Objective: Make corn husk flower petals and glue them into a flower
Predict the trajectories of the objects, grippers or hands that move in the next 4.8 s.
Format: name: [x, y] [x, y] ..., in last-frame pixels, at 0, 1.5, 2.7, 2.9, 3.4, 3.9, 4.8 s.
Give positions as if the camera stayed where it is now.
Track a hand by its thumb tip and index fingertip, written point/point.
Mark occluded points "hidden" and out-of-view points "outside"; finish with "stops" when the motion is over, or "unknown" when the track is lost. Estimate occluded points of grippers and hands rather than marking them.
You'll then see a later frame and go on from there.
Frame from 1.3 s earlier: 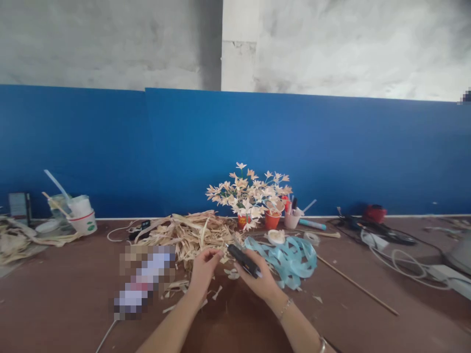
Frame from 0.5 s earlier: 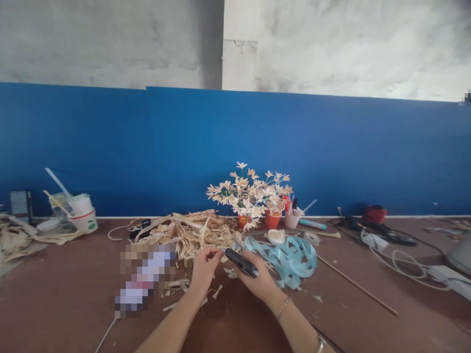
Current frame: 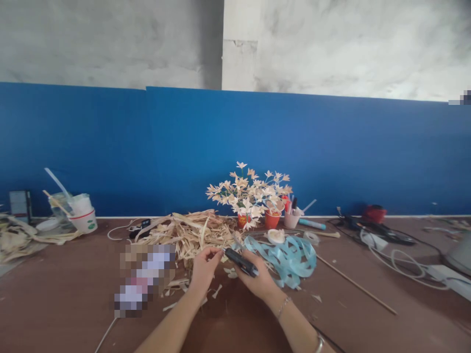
black hot glue gun: [242, 262] [250, 264] [340, 283] stops
corn husk petal: [228, 271] [228, 271] [226, 267] [226, 266] [230, 255] [229, 256] hidden
left hand: [223, 251]/[223, 255] [222, 255]/[222, 258] [221, 252]/[221, 255] [221, 252]/[222, 255] [226, 256]/[226, 261] stops
right hand: [238, 267]/[240, 270] [259, 270]/[256, 264] [230, 268]/[228, 269] [230, 264]/[227, 266] [231, 253]/[234, 254] [230, 254]/[233, 256] [236, 249]/[235, 244]

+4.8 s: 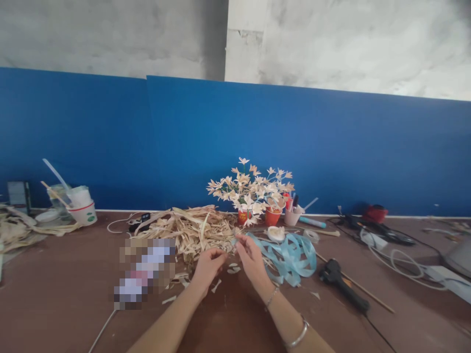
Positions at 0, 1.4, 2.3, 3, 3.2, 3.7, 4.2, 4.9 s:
black hot glue gun: [340, 281] [340, 281] hidden [335, 256] [272, 259] [243, 263] stops
right hand: [236, 245]/[235, 240] [235, 247]/[237, 254] [310, 256]/[307, 251] [321, 258]/[321, 255] [268, 263]/[267, 262] [242, 268]/[240, 267] stops

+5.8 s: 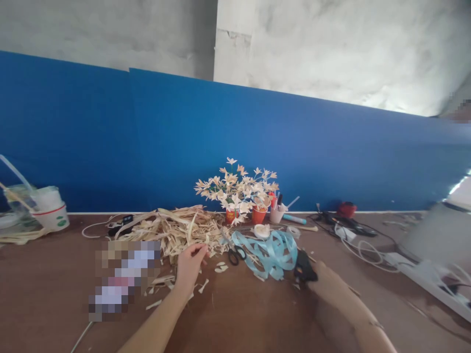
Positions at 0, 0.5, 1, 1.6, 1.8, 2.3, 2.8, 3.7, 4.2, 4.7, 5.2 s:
black hot glue gun: [291, 271] [323, 277] stops
small corn husk flower in progress: [208, 246] [209, 247] [209, 249] [215, 253] [216, 253] stops
corn husk petal: [219, 271] [219, 271] [219, 271] [221, 251] [219, 252] [219, 252] hidden hidden hidden hidden hidden
left hand: [208, 246]/[209, 247] [211, 246]/[211, 248] [211, 249]/[211, 250] [217, 255]/[217, 256] [217, 255]/[218, 257] [218, 256]/[219, 258] [217, 258]/[219, 260] [219, 255]/[219, 258] [221, 257]/[220, 259] [219, 258]/[215, 255] [218, 257]/[219, 257]

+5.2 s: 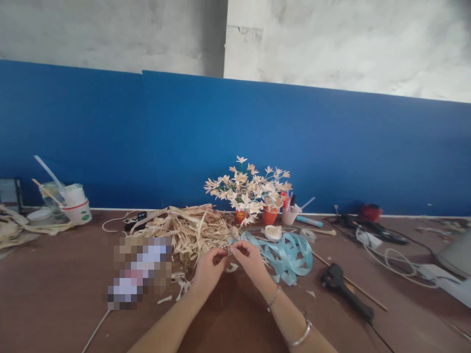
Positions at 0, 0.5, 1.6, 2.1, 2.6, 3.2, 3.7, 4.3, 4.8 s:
black hot glue gun: [342, 286] [342, 286] [342, 286] [342, 286] [342, 288] [320, 259] [245, 262] stops
right hand: [231, 248]/[232, 252] [231, 249]/[232, 254] [231, 249]/[233, 253] [233, 248]/[233, 251] [341, 280]/[338, 276] [309, 258]/[309, 259] [245, 265]/[244, 266] [245, 269]/[243, 268] [245, 269]/[242, 269]

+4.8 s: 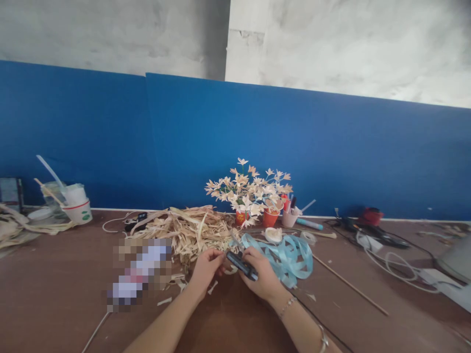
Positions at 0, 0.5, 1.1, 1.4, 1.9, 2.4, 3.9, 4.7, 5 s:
black hot glue gun: [242, 266] [242, 266] [242, 265] [243, 265] [242, 288] [336, 281] [344, 286] stops
corn husk petal: [231, 272] [231, 272] [231, 272] [231, 272] [231, 272] [231, 272] [230, 253] stops
right hand: [245, 272]/[242, 271] [246, 271]/[243, 272] [246, 272]/[243, 272] [246, 271]/[244, 272] [248, 282]/[246, 278] [344, 293]/[345, 291] [236, 254]/[229, 253] stops

